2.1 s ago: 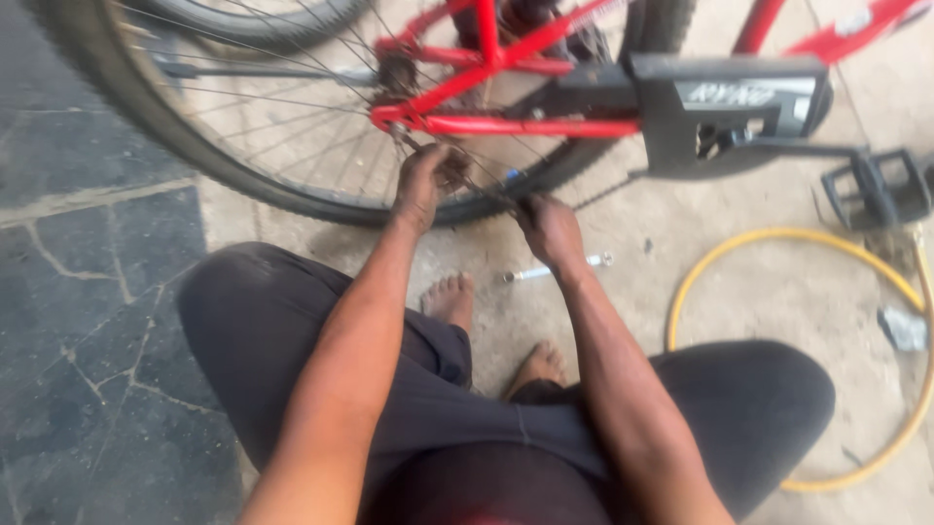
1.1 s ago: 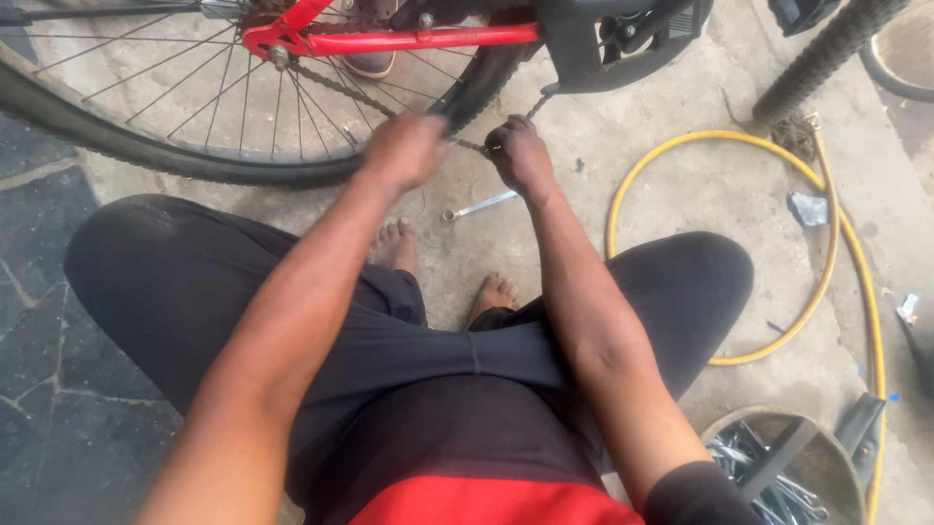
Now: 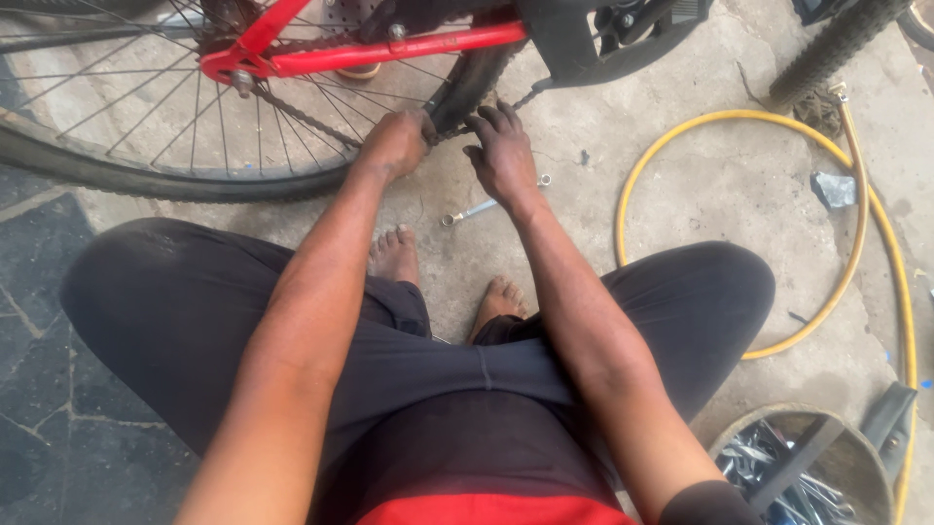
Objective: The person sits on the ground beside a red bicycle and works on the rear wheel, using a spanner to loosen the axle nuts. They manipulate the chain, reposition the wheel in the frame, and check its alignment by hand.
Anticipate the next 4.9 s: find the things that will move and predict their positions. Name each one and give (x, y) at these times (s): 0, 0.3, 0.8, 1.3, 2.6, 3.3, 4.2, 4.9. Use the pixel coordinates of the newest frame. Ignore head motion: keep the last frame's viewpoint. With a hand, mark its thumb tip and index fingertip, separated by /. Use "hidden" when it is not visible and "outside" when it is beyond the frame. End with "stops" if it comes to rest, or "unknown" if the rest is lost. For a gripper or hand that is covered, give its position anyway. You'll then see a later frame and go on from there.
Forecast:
bicycle chain: (450, 134) (448, 118) (470, 107) (458, 117) (457, 133) (450, 123) (439, 111) (451, 150)
left hand: (432, 140)/(440, 127) (426, 123)/(432, 105) (448, 118)/(458, 99) (431, 128)/(439, 109) (446, 138)/(445, 141) (435, 122)/(432, 119) (422, 103)/(418, 107) (438, 149)/(441, 154)
right hand: (463, 147)/(461, 110) (463, 138)/(467, 94) (481, 115)/(485, 94) (476, 123)/(480, 105) (465, 136)/(466, 122) (453, 126)/(458, 114) (452, 104)/(448, 95) (449, 148)/(459, 148)

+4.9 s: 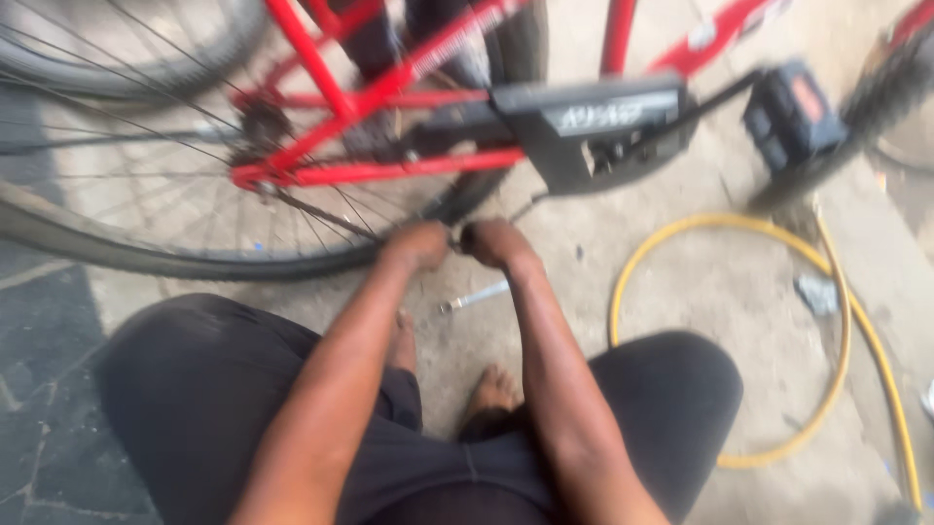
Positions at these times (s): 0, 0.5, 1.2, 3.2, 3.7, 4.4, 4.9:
bicycle chain: (455, 244) (456, 230) (457, 228) (610, 358) (599, 370) (490, 342) (472, 315)
left hand: (443, 243)/(446, 247) (451, 232)/(451, 234) (449, 234)/(453, 228) outside outside outside outside
right hand: (454, 242)/(463, 241) (456, 235)/(462, 231) (458, 247)/(464, 222) (589, 399)/(609, 359) (577, 428)/(596, 363) (479, 349)/(508, 356) (458, 332)/(487, 337)

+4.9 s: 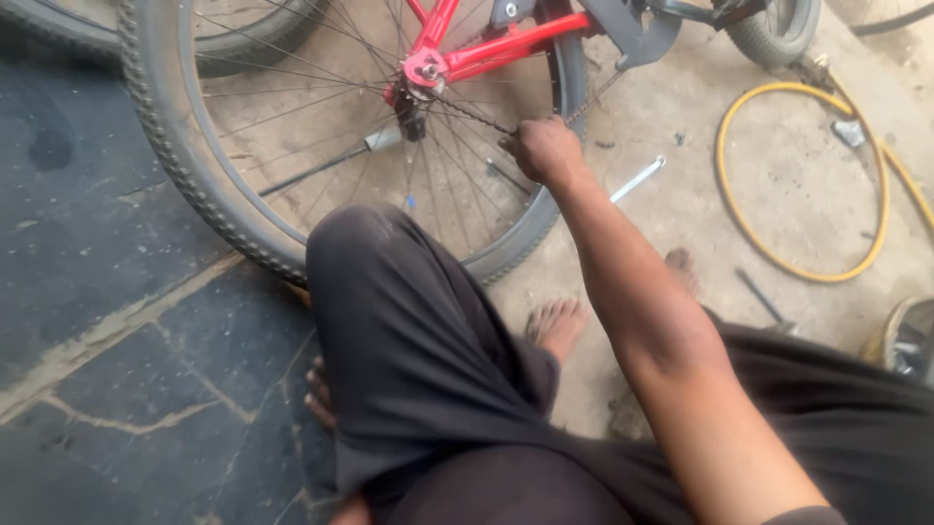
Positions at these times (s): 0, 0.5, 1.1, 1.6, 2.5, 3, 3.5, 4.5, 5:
bicycle chain: (511, 133) (477, 164) (456, 156) (454, 159) (453, 154) (478, 138) (482, 164) (458, 177) (439, 150)
bicycle wheel with orange reflector: (409, 90) (409, 90) (366, 106) (368, 108) (374, 110) (378, 115) (410, 108) stops
left hand: (360, 374)/(307, 372) (353, 465)/(320, 459) (146, 228)/(126, 232) (166, 160)/(41, 140) (83, 197)/(21, 197) (242, 302)/(243, 311) (258, 203)/(247, 179) (364, 172)/(364, 166) (342, 162)/(341, 151)
right hand: (505, 147)/(524, 151) (467, 185)/(480, 170) (452, 164)/(458, 157) (448, 170)/(455, 160) (452, 163)/(459, 157) (483, 143)/(487, 140) (473, 176)/(488, 170) (472, 182)/(474, 170) (447, 158)/(452, 147)

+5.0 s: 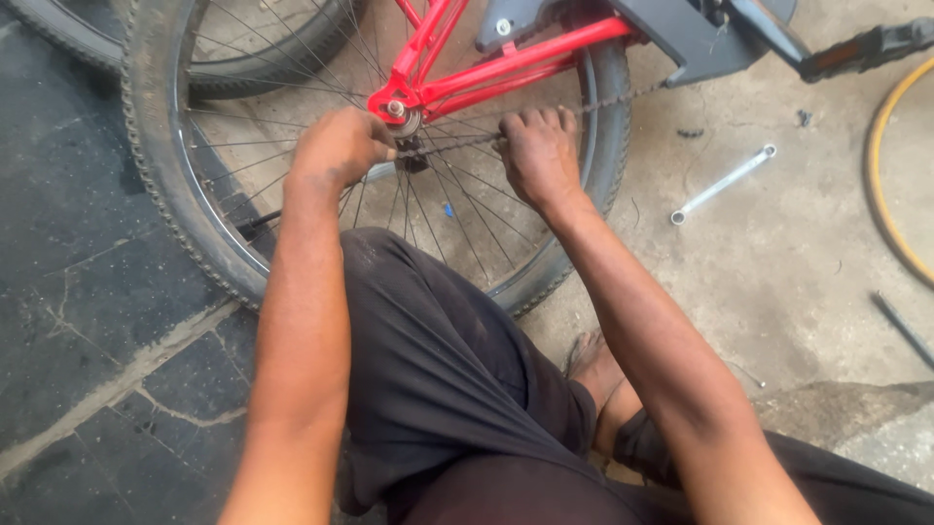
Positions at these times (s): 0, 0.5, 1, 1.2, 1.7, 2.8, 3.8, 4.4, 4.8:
bicycle chain: (489, 139) (490, 183) (451, 174) (448, 174) (503, 171) (469, 191) (514, 139) (507, 143) (494, 135)
bicycle wheel with orange reflector: (400, 125) (400, 125) (405, 128) (402, 127) (391, 127) (376, 135) stops
left hand: (388, 158)/(388, 146) (435, 176)/(429, 156) (287, 168)/(237, 104) (293, 182)/(250, 126) (329, 241)/(322, 232) (401, 71)/(404, 46) (429, 53)/(414, 68) (392, 81)/(394, 79) (391, 81)/(380, 74)
right hand: (498, 147)/(504, 135) (484, 195)/(498, 182) (452, 175)/(453, 174) (446, 175)/(451, 174) (439, 167)/(447, 162) (457, 202)/(460, 198) (448, 160)/(438, 157) (438, 165)/(423, 143) (410, 165)/(387, 138)

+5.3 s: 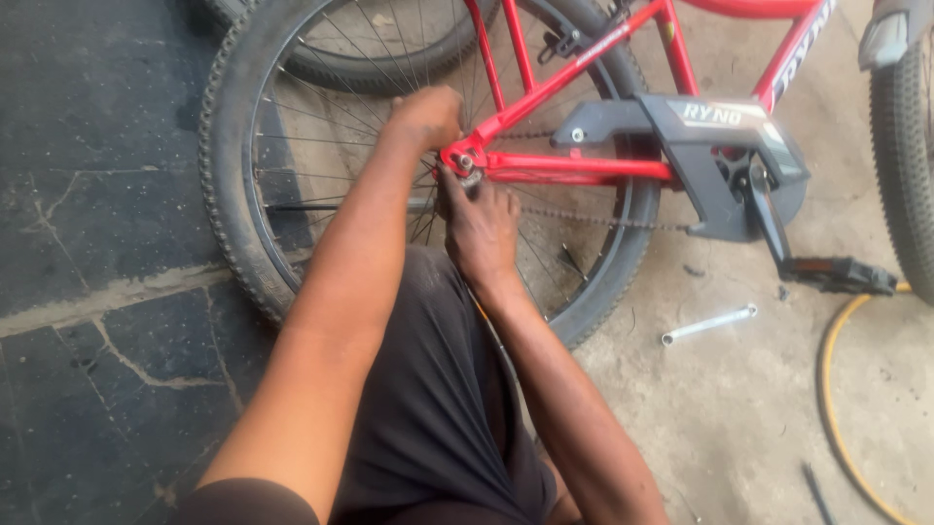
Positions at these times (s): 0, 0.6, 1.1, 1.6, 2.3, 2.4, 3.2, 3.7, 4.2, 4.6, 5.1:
bicycle chain: (537, 211) (564, 224) (575, 233) (574, 205) (595, 200) (594, 201) (618, 192) (665, 200) (665, 200) (696, 242) (876, 312)
bicycle wheel with orange reflector: (452, 175) (452, 175) (452, 175) (450, 170) (462, 169) (461, 168) (473, 155) (474, 149) (510, 148) (525, 159) (525, 148)
left hand: (462, 139)/(459, 127) (457, 130)/(459, 123) (458, 125)/(456, 118) (449, 128)/(446, 123) (441, 154)/(453, 131) (441, 153)/(456, 131) (464, 149)/(472, 114) (351, 178)/(330, 117) (398, 266)/(395, 253) (391, 228)/(386, 179) (309, 177)/(300, 178)
right hand: (457, 207)/(446, 171) (479, 216)/(485, 193) (515, 237)/(541, 206) (611, 227)/(640, 231) (629, 220)/(668, 218) (631, 229)/(667, 232) (627, 281)/(653, 286) (632, 268)/(618, 273) (593, 213)/(633, 173) (558, 209)/(581, 172) (644, 227)/(701, 208)

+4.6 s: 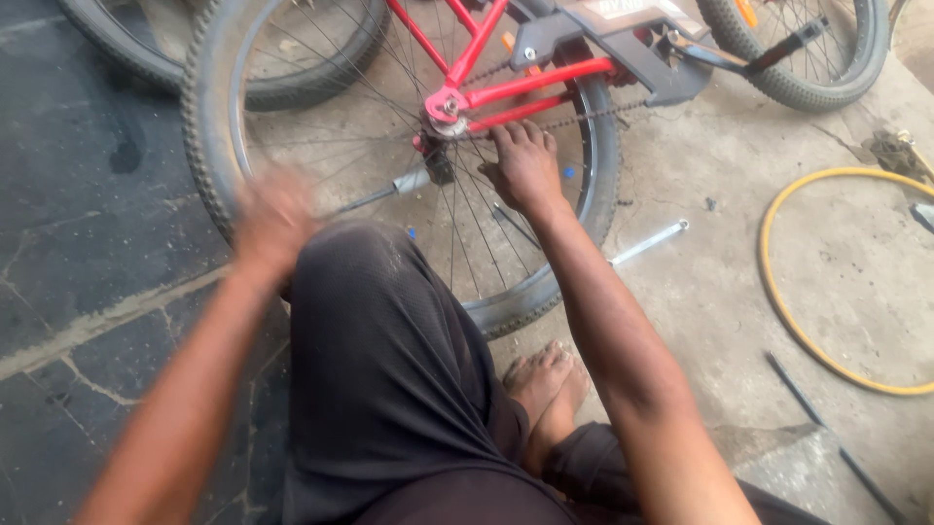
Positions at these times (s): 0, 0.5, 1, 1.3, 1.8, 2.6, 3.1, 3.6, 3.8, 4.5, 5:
bicycle chain: (533, 128) (566, 88) (566, 88) (566, 88) (566, 88) (566, 88) (566, 88) (529, 43) outside outside outside
bicycle wheel with orange reflector: (438, 131) (436, 122) (431, 90) (439, 107) (420, 61) (439, 96) (438, 93) (442, 90) (437, 76) (430, 76) (437, 65)
left hand: (327, 219)/(313, 175) (238, 184)/(236, 192) (201, 214)/(199, 216) (226, 107)/(215, 111) (326, 230)/(310, 231) (243, 167)/(246, 165) (238, 149)/(246, 167) (273, 205)/(271, 229) (392, 271)/(394, 296) (453, 303)/(476, 316) (352, 276)/(375, 270)
right hand: (480, 170)/(491, 132) (562, 169)/(607, 140) (603, 215)/(586, 226) (562, 246)/(545, 280) (532, 151)/(560, 131) (574, 216)/(607, 200) (580, 194)/(572, 216) (598, 128)/(623, 115) (597, 108)/(603, 86) (545, 112)/(558, 98) (570, 83)/(579, 84)

